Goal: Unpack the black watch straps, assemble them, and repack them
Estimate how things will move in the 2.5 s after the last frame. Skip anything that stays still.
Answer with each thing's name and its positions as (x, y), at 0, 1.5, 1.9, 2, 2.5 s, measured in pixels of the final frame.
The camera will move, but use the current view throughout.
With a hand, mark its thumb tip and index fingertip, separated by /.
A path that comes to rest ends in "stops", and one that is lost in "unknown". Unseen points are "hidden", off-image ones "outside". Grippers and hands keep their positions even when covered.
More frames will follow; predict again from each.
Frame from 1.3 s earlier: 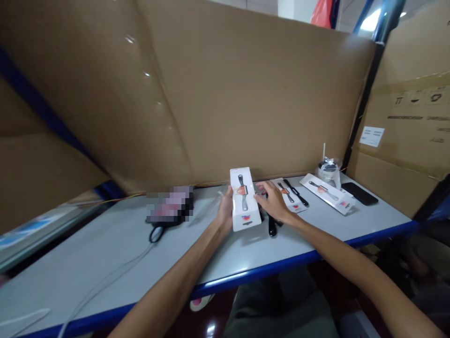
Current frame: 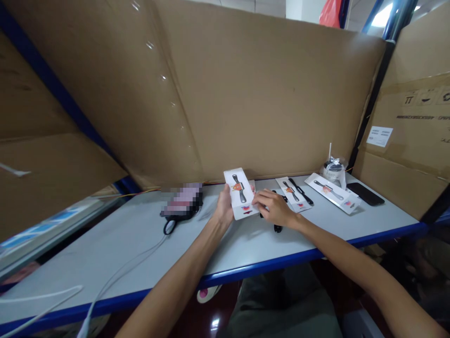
right hand: (257, 203)/(252, 208) (248, 216)/(247, 216) stops

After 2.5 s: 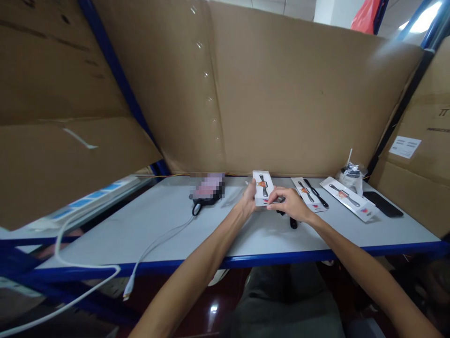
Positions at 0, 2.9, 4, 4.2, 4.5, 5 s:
black watch strap with case: hidden (250, 180) (277, 192) (281, 190) (297, 186) (294, 189)
white printed strap package card: (264, 188) (340, 208) (285, 191) stops
clear plastic blister tray: hidden (250, 176) (281, 174) (282, 176) (248, 164) (241, 186)
left hand: (258, 177)/(270, 179) (239, 173)/(256, 171) unknown
right hand: (266, 209)/(268, 207) (367, 238)/(371, 253) (275, 180)/(275, 186) (281, 180)/(281, 185) (297, 175)/(293, 177) (293, 179)/(290, 182)

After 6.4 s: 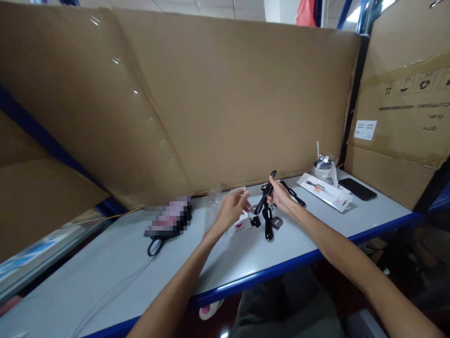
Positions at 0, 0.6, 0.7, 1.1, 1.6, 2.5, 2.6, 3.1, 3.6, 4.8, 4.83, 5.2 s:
black watch strap: (292, 193) (292, 193) (292, 193) (285, 188) (290, 185) hidden hidden hidden (296, 193) stops
black watch strap with case: (266, 192) (252, 192) (247, 190) (242, 190) (236, 188) (207, 181) (200, 180) (210, 182) (249, 191) (253, 194) stops
white printed strap card: (282, 197) (282, 197) (282, 197) (282, 197) (282, 197) (281, 188) (271, 186) (222, 219) stops
left hand: (249, 191)/(249, 197) (252, 196)/(251, 204) (247, 197)/(248, 203) (243, 195)/(243, 202) (239, 192)/(239, 200) (211, 185)/(216, 193) (206, 185)/(211, 192) (215, 185)/(219, 194) (250, 201)/(248, 209) (251, 202)/(252, 213) stops
right hand: (270, 175)/(265, 184) (267, 177)/(264, 180) (281, 177)/(280, 175) (282, 192)/(289, 190) (289, 190)/(291, 187) (285, 183)/(286, 186) (277, 183)/(278, 186) (277, 178)/(274, 181) (265, 184)/(267, 194) (257, 201)/(248, 202) (257, 201)/(247, 203) (258, 200)/(247, 198)

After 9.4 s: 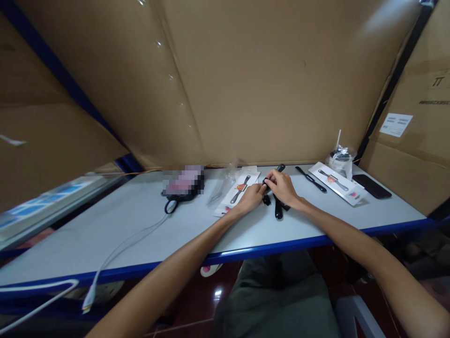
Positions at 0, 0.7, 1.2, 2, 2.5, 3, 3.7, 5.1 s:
black watch strap: (311, 179) (311, 179) (311, 179) (311, 179) (311, 179) (311, 179) (302, 164) (312, 180)
black watch strap with case: (269, 181) (267, 179) (268, 178) (268, 176) (263, 173) (271, 181) hidden (258, 182)
small grey square watch insert: hidden hidden hidden (277, 185) (292, 188) (296, 194) stops
right hand: (268, 181)/(266, 180) (290, 177)/(286, 175) (288, 184)/(288, 186) (272, 182)/(275, 185) (294, 188)/(298, 190) (276, 173)/(274, 172) (296, 157)/(296, 160) (287, 177)/(285, 177)

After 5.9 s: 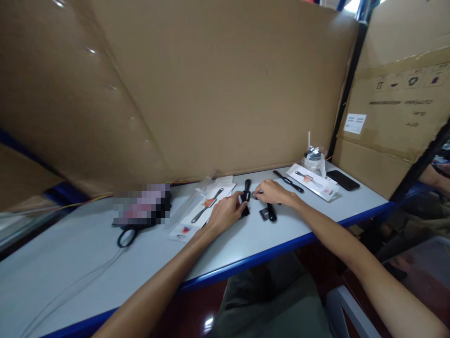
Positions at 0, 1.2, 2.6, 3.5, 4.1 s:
black watch strap with case: (245, 196) (244, 209) hidden hidden hidden
white watch strap package: (312, 181) (309, 179) (222, 191) (220, 191) (230, 195)
left hand: (245, 202)/(245, 196) (250, 183)/(253, 188) (208, 178)/(230, 172) (200, 179)/(224, 171) (218, 180)/(235, 177)
right hand: (259, 195)/(255, 197) (327, 184)/(325, 186) (225, 214)/(235, 204) (238, 210)/(237, 205) (245, 217)/(232, 222)

